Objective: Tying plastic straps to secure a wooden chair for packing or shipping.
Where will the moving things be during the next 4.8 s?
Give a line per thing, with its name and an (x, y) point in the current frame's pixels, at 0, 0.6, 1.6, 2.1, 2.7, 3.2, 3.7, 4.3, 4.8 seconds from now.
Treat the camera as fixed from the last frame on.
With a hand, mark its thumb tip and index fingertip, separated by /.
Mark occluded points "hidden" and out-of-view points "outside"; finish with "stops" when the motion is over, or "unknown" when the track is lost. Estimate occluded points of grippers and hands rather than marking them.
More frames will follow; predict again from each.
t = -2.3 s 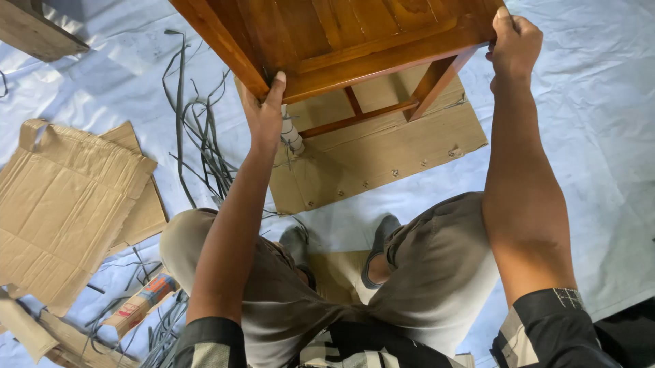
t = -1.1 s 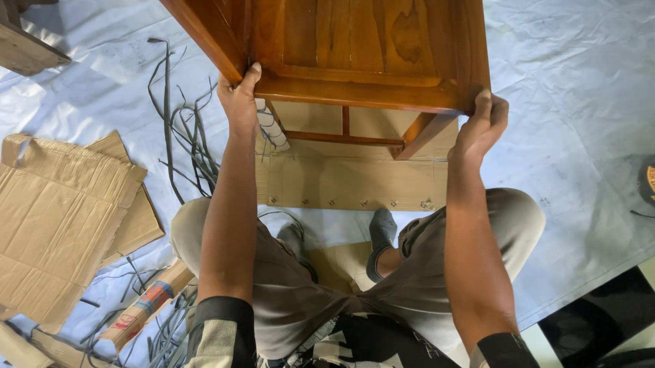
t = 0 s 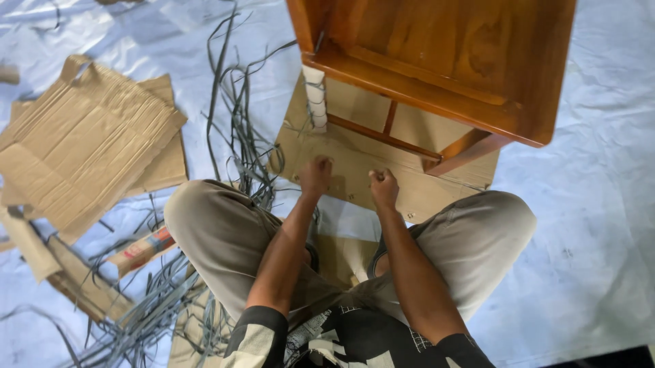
plain folded cardboard sleeve: (78, 296) (78, 296) (78, 296) (78, 296) (78, 296) (78, 296) (100, 309) (115, 287) (140, 262)
cardboard strip with red and blue print: (145, 248) (145, 248) (145, 248) (145, 248) (145, 248) (145, 248) (183, 249) (175, 256) (181, 208)
ribbed corrugated cardboard strip: (90, 278) (90, 278) (90, 278) (90, 278) (90, 278) (90, 278) (90, 278) (90, 278) (155, 253)
left hand: (329, 163)/(327, 161) (311, 201)/(311, 199) (262, 231)/(236, 217) (269, 235)/(264, 237) (233, 237)/(232, 234) (190, 264)/(191, 261) (148, 318)/(125, 333) (156, 299)/(158, 296) (182, 252)/(189, 258)
right hand: (371, 172)/(374, 174) (324, 197)/(324, 191) (282, 220)/(283, 214) (278, 228)/(278, 223) (253, 244)/(251, 239) (242, 243)/(232, 233) (250, 248)/(243, 241) (244, 246)/(241, 240) (244, 224)/(231, 218)

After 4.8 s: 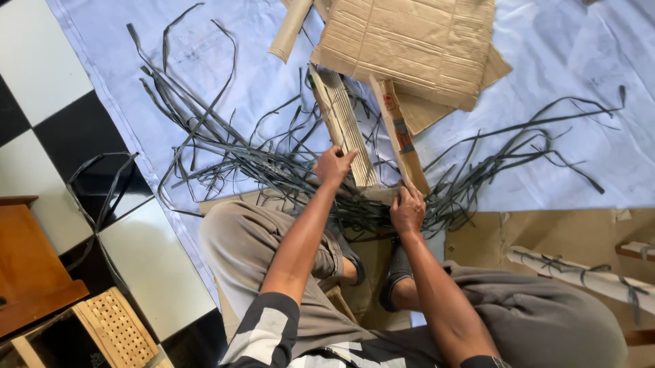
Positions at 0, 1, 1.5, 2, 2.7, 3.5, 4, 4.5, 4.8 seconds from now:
plain folded cardboard sleeve: (327, 112) (387, 144) (415, 169) (418, 196) (482, 222) (480, 307) (520, 318) (534, 315) (531, 307)
cardboard strip with red and blue print: (401, 135) (438, 174) (443, 157) stops
ribbed corrugated cardboard strip: (348, 128) (410, 167) (409, 136) stops
left hand: (356, 152)/(346, 157) (399, 171)/(394, 181) (415, 190)/(410, 183) (410, 184)/(410, 188) (462, 239)/(458, 225) (463, 297)/(473, 308) (480, 267)/(498, 270) (489, 254)/(506, 257) (485, 249)/(492, 251)
right hand: (396, 197)/(397, 182) (424, 226)/(426, 213) (446, 190)/(439, 187) (432, 216)/(436, 204) (443, 270)/(448, 255) (452, 316)/(461, 314) (491, 335)/(501, 325) (514, 330)/(531, 318) (516, 326)/(529, 317)

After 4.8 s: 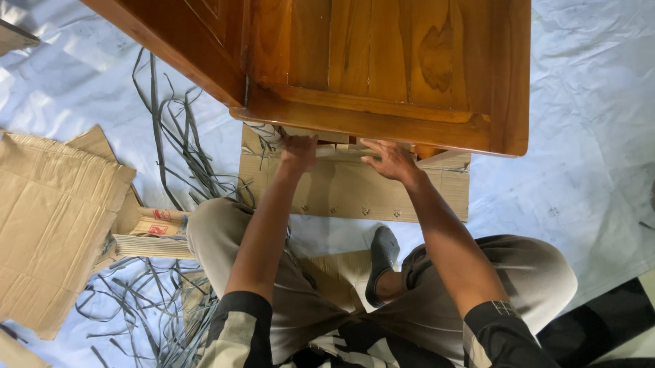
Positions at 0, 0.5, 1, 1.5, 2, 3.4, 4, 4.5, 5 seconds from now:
plain folded cardboard sleeve: (343, 150) (347, 150) (346, 147) (348, 147) (350, 158) (336, 165) (328, 186) stops
left hand: (308, 152)/(312, 143) (311, 141)/(317, 125) (318, 150)/(324, 139) (318, 150)/(326, 137) (326, 151)/(330, 149) (321, 192)/(323, 173) (285, 236)/(283, 228) (277, 250)/(268, 243) (275, 243)/(265, 240)
right hand: (366, 159)/(362, 142) (369, 156)/(372, 142) (370, 159)/(367, 145) (374, 161)/(370, 142) (366, 167)/(369, 153) (352, 176)/(355, 153) (316, 222)/(313, 215) (307, 250)/(302, 241) (288, 261)/(286, 254)

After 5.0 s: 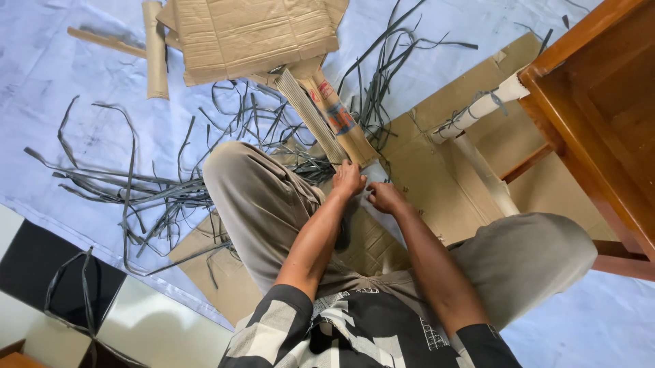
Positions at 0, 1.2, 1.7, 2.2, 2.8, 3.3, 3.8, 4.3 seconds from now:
bunch of dark plastic straps: hidden hidden hidden hidden (256, 131) (257, 138) (248, 155) (275, 126)
left hand: (364, 178)/(358, 171) (324, 180)/(319, 174) (291, 195)/(270, 183) (286, 175)/(279, 175) (262, 143)/(261, 113) (267, 155)/(260, 143) (255, 164)/(257, 161) (278, 125)/(272, 127)
right hand: (370, 196)/(369, 191) (328, 208)/(328, 202) (323, 205)/(321, 198) (320, 194)/(318, 190) (341, 202)/(338, 198) (338, 196)/(336, 193) (344, 198)/(342, 195) (346, 199)/(344, 196)

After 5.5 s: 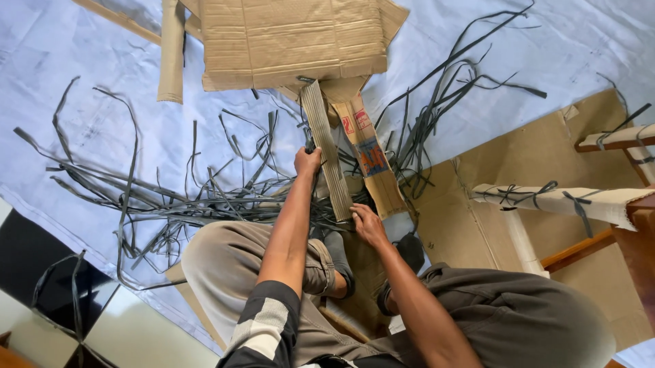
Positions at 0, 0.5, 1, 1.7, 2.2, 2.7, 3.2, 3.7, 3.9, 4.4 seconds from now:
ribbed corrugated cardboard strip: (327, 151) (342, 154) (360, 143) (370, 152) (370, 156) (407, 239) stops
bunch of dark plastic straps: (309, 145) (301, 140) (307, 136) (311, 133) (322, 92) (416, 99) (428, 105) (338, 48) (302, 41) (307, 48)
left hand: (321, 148)/(312, 151) (306, 138)/(304, 143) (334, 136)/(297, 136) (318, 145)/(308, 143) (330, 92)/(331, 91) (422, 77)/(419, 91) (414, 42)/(419, 60) outside/(317, 2) outside/(271, 23) outside
right hand: (354, 215)/(348, 208) (358, 215)/(350, 204) (377, 211)/(368, 200) (385, 218)/(383, 209) (379, 208)/(383, 199) (410, 194)/(447, 154) (394, 214)/(396, 205) (427, 222)/(423, 225) (441, 231)/(441, 229) (453, 234)/(452, 241)

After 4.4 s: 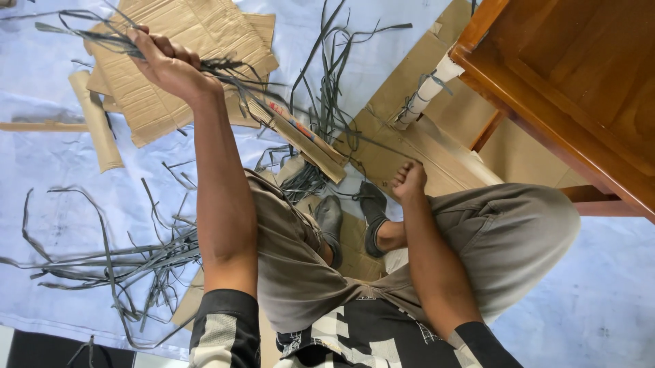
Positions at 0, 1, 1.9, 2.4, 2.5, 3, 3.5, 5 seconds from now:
bunch of dark plastic straps: (184, 61) (240, 54) (254, 63) (211, 66) (207, 67) (252, 57) (357, 77) (461, 223)
left hand: (129, 37)/(144, 32) (212, 21)/(228, 18) (213, 15)/(232, 12) (171, 29)/(188, 26) (164, 31)/(182, 27) (235, 24)/(253, 25) (360, 49)/(362, 71) (431, 178)/(422, 173)
right hand: (409, 161)/(410, 167) (395, 164)/(414, 134) (350, 141)/(338, 140) (413, 121)/(404, 123) (422, 130)/(416, 132) (308, 179)/(306, 165) (367, 106)/(366, 77) (471, 229)/(470, 232)

